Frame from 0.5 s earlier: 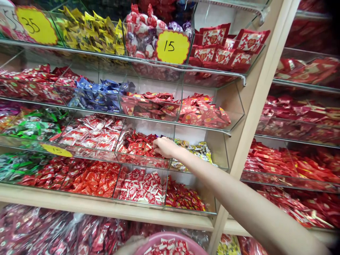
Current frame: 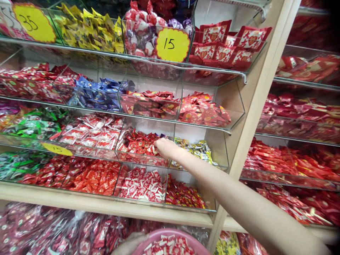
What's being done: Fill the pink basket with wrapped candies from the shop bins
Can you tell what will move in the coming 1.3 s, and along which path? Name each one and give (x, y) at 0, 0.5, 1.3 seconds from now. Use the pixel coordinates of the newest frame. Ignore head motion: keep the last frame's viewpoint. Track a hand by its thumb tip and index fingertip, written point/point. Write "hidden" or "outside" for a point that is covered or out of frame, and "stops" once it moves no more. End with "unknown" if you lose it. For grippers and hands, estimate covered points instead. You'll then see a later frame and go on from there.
right hand: (159, 146)/(157, 148) outside outside

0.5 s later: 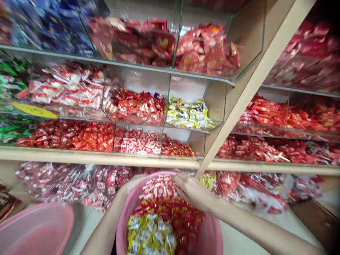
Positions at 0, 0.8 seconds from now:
pink plastic basket of candies: (167, 223) (165, 237)
right hand: (177, 187)/(175, 189) outside/(181, 246)

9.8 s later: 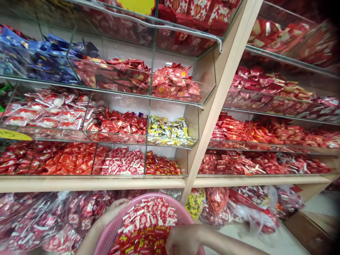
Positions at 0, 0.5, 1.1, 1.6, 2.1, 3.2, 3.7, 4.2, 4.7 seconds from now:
red candy packet with orange dots: hidden (172, 251) outside outside hidden outside outside outside outside
right hand: outside (165, 240)/(165, 240) outside outside unknown

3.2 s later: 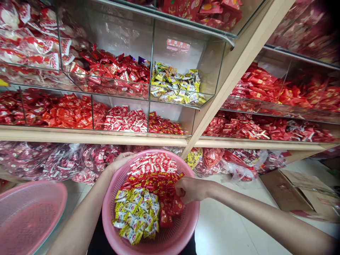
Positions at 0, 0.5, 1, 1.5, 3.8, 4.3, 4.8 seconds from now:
pink plastic basket of candies: (151, 203) (151, 202) (150, 201) (150, 201) hidden (151, 176) (149, 187)
red candy packet with orange dots: (177, 205) (175, 208) (174, 210) (174, 212) hidden hidden hidden
red candy packet with orange dots: hidden hidden hidden hidden outside (167, 183) (163, 204)
right hand: (185, 202)/(184, 200) (178, 199)/(174, 198) (174, 198)/(171, 198) (170, 210)/(169, 204) outside (170, 183)/(172, 185) (170, 206)/(172, 208)

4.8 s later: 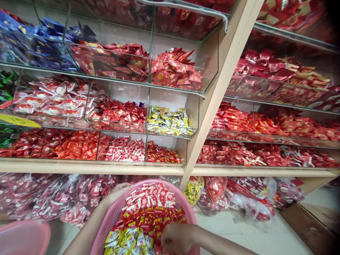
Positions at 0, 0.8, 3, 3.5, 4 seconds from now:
pink plastic basket of candies: (146, 227) (150, 205) (150, 208) (148, 225) (145, 247)
red candy packet with orange dots: (159, 249) hidden hidden hidden outside
red candy packet with orange dots: hidden hidden (178, 89) (164, 202) (174, 254)
right hand: (167, 253)/outside (188, 74)/(188, 80) (186, 83)/(193, 86) (166, 194)/(170, 193) (169, 240)/(174, 237)

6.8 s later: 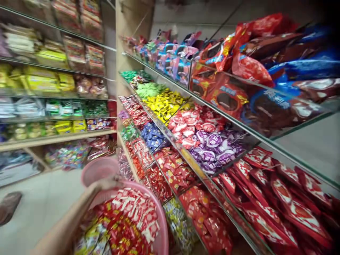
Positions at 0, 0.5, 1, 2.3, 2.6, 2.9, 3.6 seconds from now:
pink plastic basket of candies: (125, 227) outside outside hidden outside outside outside

